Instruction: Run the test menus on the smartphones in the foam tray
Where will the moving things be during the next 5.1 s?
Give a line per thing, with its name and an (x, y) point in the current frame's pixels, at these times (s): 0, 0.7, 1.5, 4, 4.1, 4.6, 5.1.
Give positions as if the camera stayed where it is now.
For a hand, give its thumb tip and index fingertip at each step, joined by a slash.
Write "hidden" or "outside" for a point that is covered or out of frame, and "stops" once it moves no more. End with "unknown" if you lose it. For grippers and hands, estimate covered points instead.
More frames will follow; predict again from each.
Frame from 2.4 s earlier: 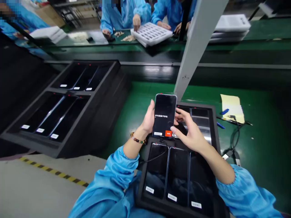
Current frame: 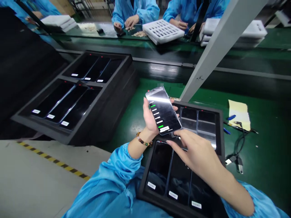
blue-edged smartphone with lit test screen: (163, 110) (164, 109) (180, 123) hidden hidden hidden hidden
short black USB adapter cable: (172, 136) (259, 151) (251, 148) stops
left hand: (144, 98)/(173, 101) (149, 94)/(172, 101) (171, 106)/(190, 110) (173, 132)/(168, 121) (178, 132)/(173, 119) (180, 118)/(179, 105) (181, 115)/(180, 107)
right hand: (171, 142)/(174, 137) (254, 119)/(249, 124) (182, 127)/(194, 110) unknown

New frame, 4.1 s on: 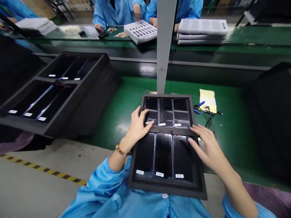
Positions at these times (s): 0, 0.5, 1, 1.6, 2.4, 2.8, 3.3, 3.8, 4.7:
black smartphone with white label: (151, 111) (152, 113) (151, 113) (150, 116) (148, 117) (150, 115) stops
left hand: (153, 120)/(149, 110) (157, 109)/(156, 97) (158, 106)/(156, 99) (161, 104)/(156, 100) (162, 100)/(159, 100) (164, 94)/(160, 98) (164, 93)/(159, 98) (165, 88)/(157, 96) (161, 99)/(157, 102)
right hand: (193, 140)/(192, 127) (176, 115)/(186, 105) (177, 111)/(187, 107) (179, 108)/(183, 106) (168, 98)/(171, 101) (166, 101)/(169, 97) (166, 98)/(170, 96) (164, 94)/(166, 90) (180, 96)/(181, 99)

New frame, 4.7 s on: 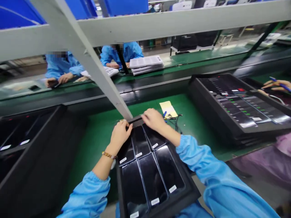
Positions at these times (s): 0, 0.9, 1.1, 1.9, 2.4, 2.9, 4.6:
blue pen: hidden hidden (166, 121) (149, 146) (132, 159) (132, 158) (151, 152)
left hand: (131, 125)/(128, 129) (124, 130)/(125, 133) (125, 130)/(125, 132) (131, 135)/(128, 131) (133, 139)/(128, 132) stops
right hand: (144, 117)/(147, 118) (164, 122)/(166, 122) (170, 124)/(171, 122) (148, 141)/(147, 146) (127, 155)/(134, 160) (128, 154)/(135, 160) (144, 148)/(151, 155)

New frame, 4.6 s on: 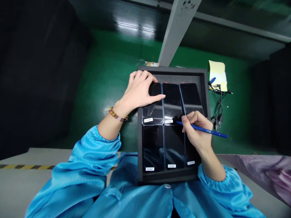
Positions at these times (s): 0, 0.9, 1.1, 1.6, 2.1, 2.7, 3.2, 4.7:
blue pen: (202, 129) (207, 129) (227, 136) (203, 130) (218, 127) (227, 126) (226, 126) (223, 186)
left hand: (166, 97)/(157, 84) (166, 97)/(157, 84) (166, 95)/(161, 81) (171, 93)/(166, 86) (174, 93)/(171, 86) (163, 75)/(157, 77) (163, 74)/(157, 78) (168, 76)/(156, 77)
right hand: (183, 117)/(190, 128) (193, 115)/(197, 127) (201, 123)/(199, 121) (186, 123)/(191, 119) (209, 120)/(207, 110) (209, 114)/(215, 125) (207, 114)/(215, 125) (206, 165)/(216, 183)

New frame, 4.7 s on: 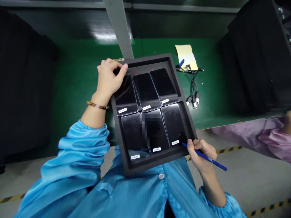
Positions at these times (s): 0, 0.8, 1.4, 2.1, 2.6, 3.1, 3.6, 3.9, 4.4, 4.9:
blue pen: (205, 156) (206, 156) (191, 165) (184, 162) (184, 161) (184, 161) (185, 162) (166, 170) (160, 171) (160, 172)
right hand: (189, 142)/(198, 155) (191, 141)/(200, 155) (171, 148)/(181, 160) (169, 149)/(178, 160) (168, 148)/(178, 160) (169, 147)/(179, 160) (170, 148)/(180, 160) (153, 160)/(157, 166) (149, 160)/(156, 170) (150, 159)/(157, 171)

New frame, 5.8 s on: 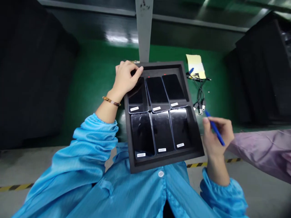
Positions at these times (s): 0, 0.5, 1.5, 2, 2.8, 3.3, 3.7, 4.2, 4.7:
blue pen: (215, 128) (213, 94) stops
short black USB adapter cable: (202, 93) (202, 93) (202, 92) (201, 92) (189, 113) (201, 120) (190, 115) stops
short black USB adapter cable: hidden hidden hidden hidden (198, 91) (198, 91) (198, 91) (198, 95) (193, 105)
black foam tray of smartphones: (161, 114) (164, 114) (167, 117) (167, 117) (167, 117) (167, 117) (169, 119) (162, 120) (161, 115)
left hand: (144, 69)/(140, 74) (138, 89)/(136, 80) (166, 79)/(164, 73) (154, 81)/(154, 75) (178, 79)/(173, 76) (180, 76)/(170, 77) (164, 65)/(159, 64) (126, 59)/(130, 64) (156, 80)/(154, 80)
right hand: (204, 122)/(207, 121) (197, 124)/(198, 113) (198, 78)/(197, 76) (198, 67)/(195, 72) (182, 113)/(181, 116) (183, 109)/(183, 110) (209, 93)/(203, 97) (192, 72)/(196, 77) (191, 107)/(189, 107)

